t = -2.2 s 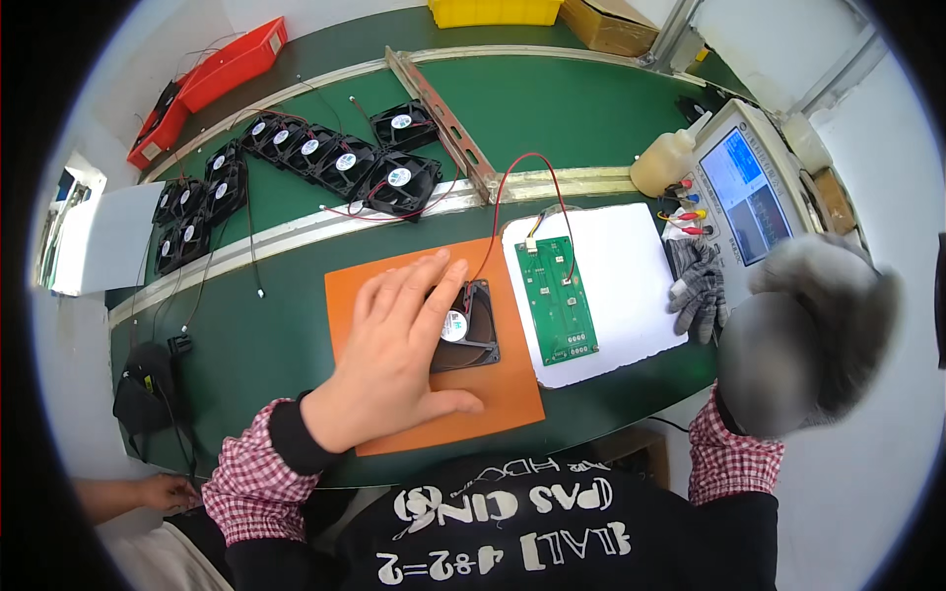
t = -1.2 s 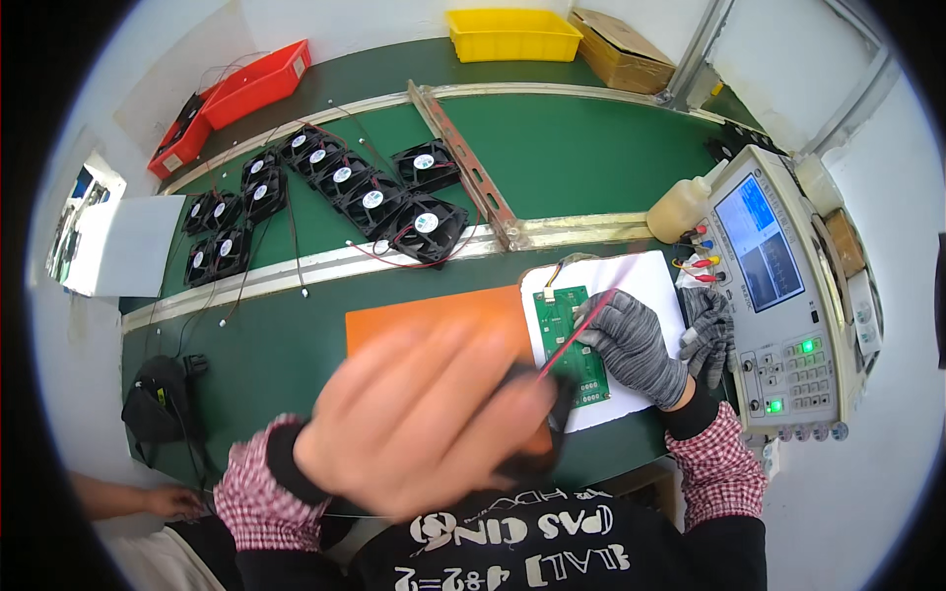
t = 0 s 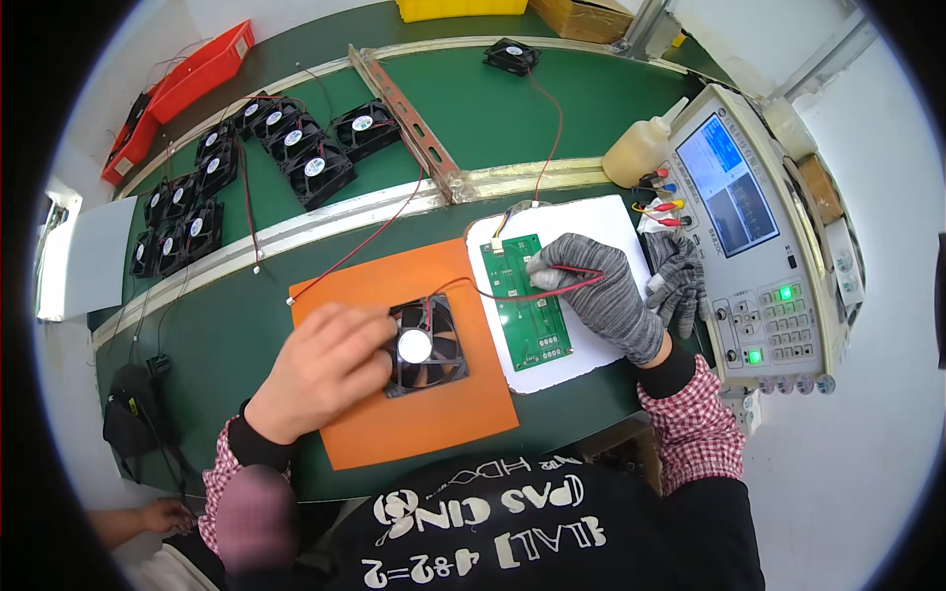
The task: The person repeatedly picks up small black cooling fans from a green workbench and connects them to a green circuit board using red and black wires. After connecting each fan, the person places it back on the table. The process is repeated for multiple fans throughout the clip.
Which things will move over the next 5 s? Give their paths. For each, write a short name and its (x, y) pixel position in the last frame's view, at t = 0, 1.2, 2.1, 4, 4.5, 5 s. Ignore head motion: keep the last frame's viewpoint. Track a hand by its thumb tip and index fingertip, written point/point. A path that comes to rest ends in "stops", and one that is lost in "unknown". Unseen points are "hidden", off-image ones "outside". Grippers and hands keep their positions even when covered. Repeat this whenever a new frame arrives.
black cooling fan: (423, 346) (494, 259) (534, 48) stops
black cooling fan: (364, 127) (364, 127) (278, 287) (520, 51) stops
black cooling fan: hidden hidden hidden (204, 221) (416, 335) (345, 509)
left hand: (371, 368)/(376, 358) (476, 264)/(506, 147) (294, 268)/(263, 228) (251, 282)/(250, 282) (435, 391)/(418, 304) outside/(422, 439)
right hand: (535, 283)/(534, 270) (543, 289)/(545, 278) (551, 298)/(545, 281) (570, 269)/(552, 250) (536, 291)/(537, 279) (534, 298)/(534, 282)

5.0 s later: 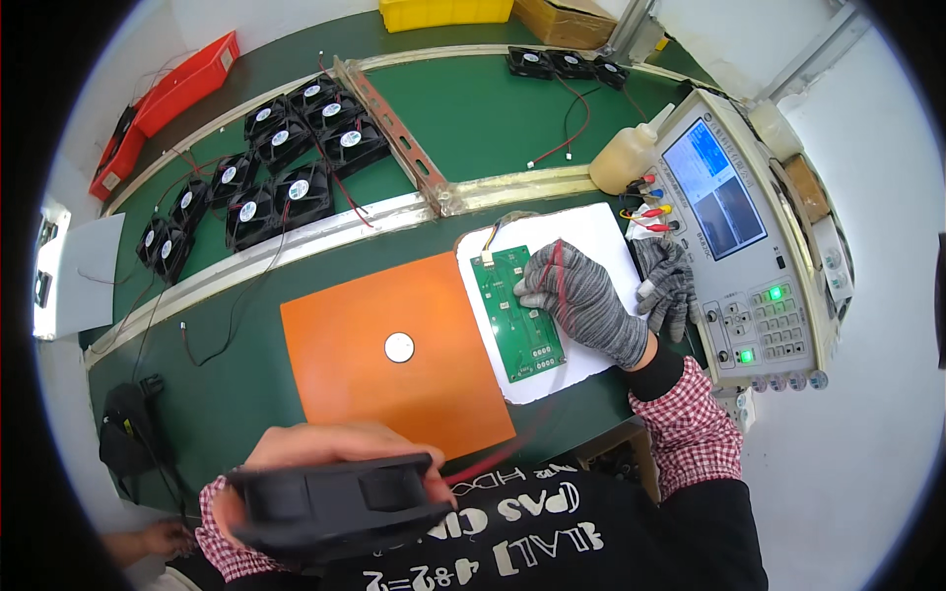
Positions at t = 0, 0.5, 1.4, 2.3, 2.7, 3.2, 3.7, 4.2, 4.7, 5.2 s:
black cooling fan: (340, 507) (375, 487) (522, 61) (522, 61) (522, 61) hidden hidden hidden hidden hidden
black cooling fan: (353, 145) (353, 145) (373, 170) (404, 349) (443, 517) (484, 148) (510, 66) stops
black cooling fan: (300, 194) (300, 194) (300, 194) (300, 194) (300, 194) (323, 214) (393, 273) (403, 373) (404, 370) (429, 482)
left hand: outside/(415, 448) (408, 554)/(380, 359) (369, 223)/(363, 221) (428, 397)/(404, 301) (423, 541)/(440, 433) (418, 220)/(410, 152) (381, 333)/(378, 342) (416, 383)/(385, 324) (428, 414)/(417, 317) (485, 484)/(463, 428)
right hand: (521, 307)/(521, 291) (520, 302)/(520, 289) (519, 299)/(505, 252) (522, 295)/(516, 281) (523, 304)/(511, 296) (541, 283)/(538, 269) (506, 466)/(482, 435) (521, 294)/(517, 283) (533, 306)/(511, 298) (525, 301)/(515, 288)

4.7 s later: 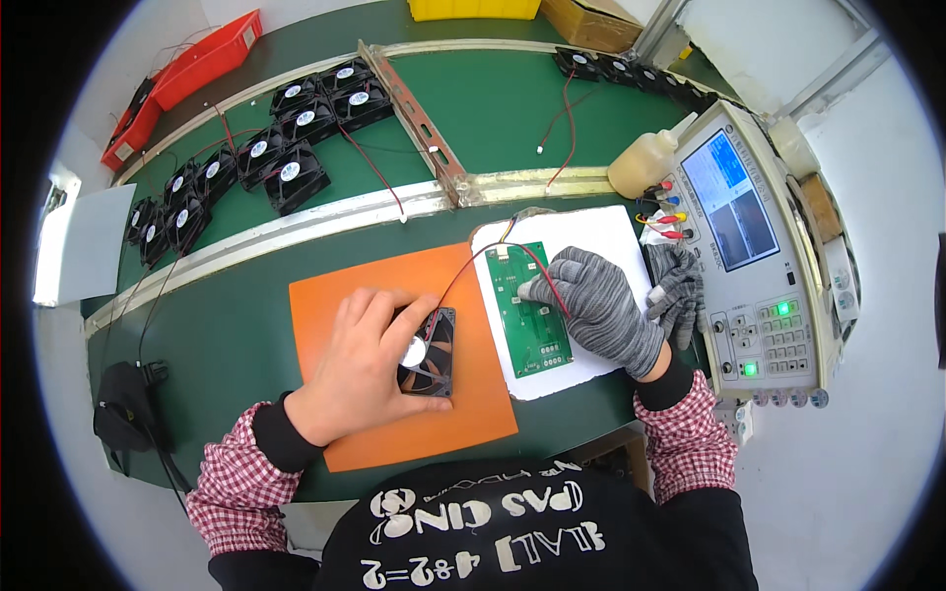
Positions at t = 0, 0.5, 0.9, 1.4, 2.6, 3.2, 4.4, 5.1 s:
black cooling fan: (418, 352) (446, 460) (561, 53) (561, 53) (561, 53) (561, 53) (561, 53) hidden
black cooling fan: (294, 176) (294, 176) (304, 205) (322, 251) (411, 486) (555, 62) stops
black cooling fan: (361, 103) (361, 103) (361, 103) (361, 103) (361, 103) (413, 136) (434, 552) (527, 72)
black cooling fan: (260, 154) (260, 154) (260, 154) (260, 154) (260, 154) (260, 154) (260, 154) (303, 168)
left hand: (434, 399)/(435, 301) (491, 471)/(482, 409) (317, 169)/(298, 165) (304, 304)/(304, 305) (463, 492)/(428, 466) (397, 188)/(387, 180) (435, 535)/(446, 477) (344, 173)/(291, 120)
right hand: (549, 303)/(528, 292) (542, 296)/(533, 282) (567, 261)/(578, 228) (556, 300)/(537, 264) (530, 303)/(532, 286) (568, 278)/(579, 235) (534, 301)/(544, 290) (571, 269)/(573, 258)

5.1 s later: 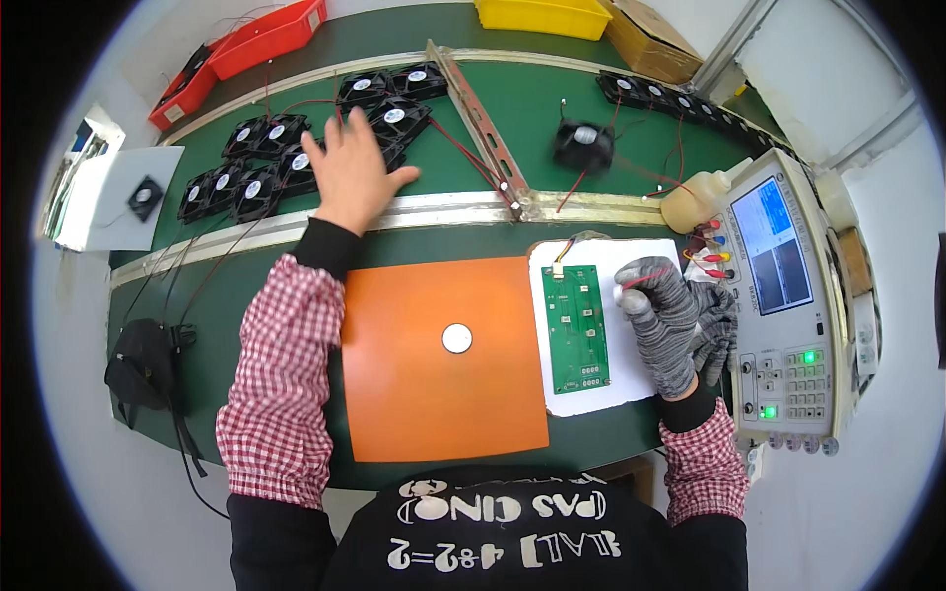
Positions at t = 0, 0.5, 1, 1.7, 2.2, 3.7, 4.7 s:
black cooling fan: (375, 154) (404, 225) (454, 338) (456, 343) (457, 502) (715, 149) (715, 149)
black cooling fan: (396, 118) (396, 118) (396, 118) (396, 118) (396, 118) (429, 308) (421, 491)
left hand: (416, 166)/(371, 105) (443, 401)/(492, 399) (426, 322)/(462, 297) (464, 392)/(477, 287) (416, 494)/(391, 429) (415, 330)/(460, 314) (382, 590)/(417, 409)
right hand: (625, 294)/(627, 284) (587, 362)/(563, 334) (593, 311)/(592, 300) (598, 329)/(584, 311) (587, 320)/(581, 311) (602, 307)/(592, 294) (588, 322)/(581, 313)

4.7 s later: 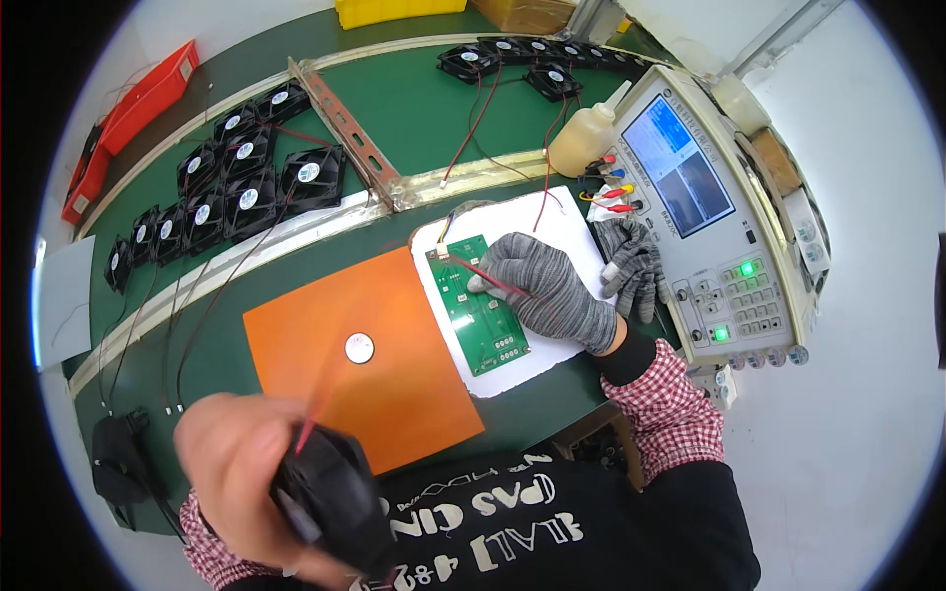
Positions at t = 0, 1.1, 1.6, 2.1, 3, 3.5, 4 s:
black cooling fan: (333, 502) (561, 93) stops
black cooling fan: (312, 177) (123, 218) (257, 333) (369, 348) (264, 515) (482, 78) (482, 78)
black cooling fan: (250, 202) (250, 202) (250, 202) (250, 202) (250, 202) (333, 172) (319, 175)
loose gray knit glove: (631, 266) (631, 266) (631, 266) (631, 266) (631, 266) (624, 249) (738, 365)
left hand: outside/(289, 425) (127, 215)/(117, 222) (207, 271)/(227, 263) (378, 352)/(355, 296) (319, 513)/(293, 421) (336, 198)/(326, 159) (311, 200)/(302, 196)
right hand: (489, 293)/(476, 286) (529, 492)/(513, 484) (492, 312)/(471, 289) (482, 293)/(485, 281) (471, 296)/(478, 284) (614, 261)/(642, 234) (775, 381)/(784, 370)

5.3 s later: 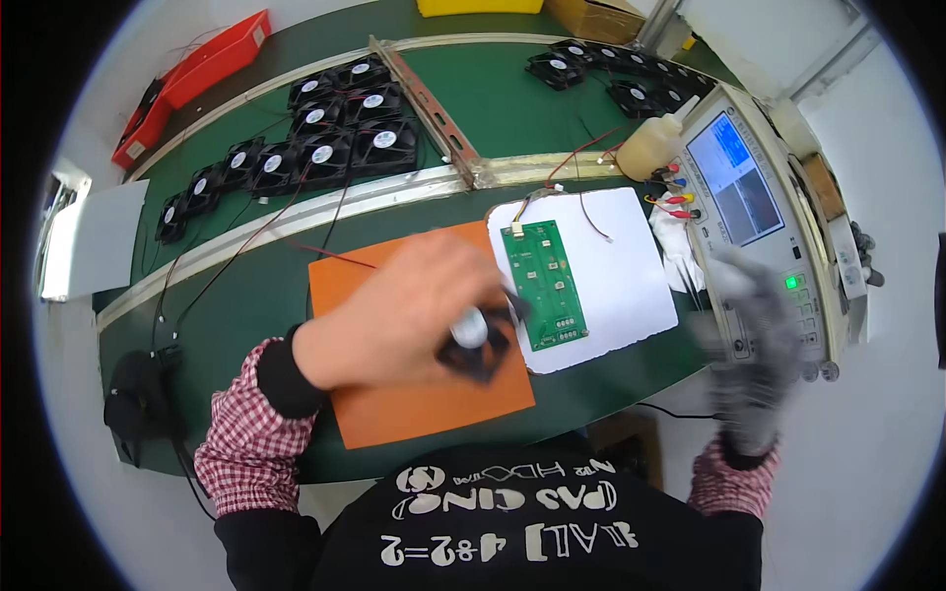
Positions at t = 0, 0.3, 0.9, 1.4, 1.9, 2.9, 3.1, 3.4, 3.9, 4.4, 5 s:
black cooling fan: (473, 334) (357, 327) (411, 316) (420, 327) (402, 393) (561, 91) stops
black cooling fan: (386, 145) (386, 145) (386, 145) (386, 145) (386, 145) (528, 352) (446, 337) (399, 289) (467, 338) (292, 374) (506, 38)
black cooling fan: (324, 158) (324, 158) (324, 158) (324, 158) (324, 158) (324, 158) (324, 158) (324, 158) (324, 158) (324, 158) (436, 175)
left hand: (468, 368)/(501, 303) (464, 383)/(376, 217) (384, 295)/(376, 269) (427, 379)/(443, 279) (417, 531)/(383, 341) (461, 379)/(463, 373) (376, 377)/(377, 365) (346, 326)/(352, 312) (462, 409)/(456, 306) (323, 475)/(416, 342) (449, 246)/(444, 246)
right hand: (728, 310)/(748, 249) (528, 344)/(484, 321) (559, 266)/(549, 248) (553, 271)/(536, 251) (557, 274)/(555, 262) (544, 314)/(522, 271) (562, 310)/(532, 299) (560, 265)/(555, 253) (548, 285)/(553, 268) (547, 283)/(551, 268) (550, 308)/(537, 255)

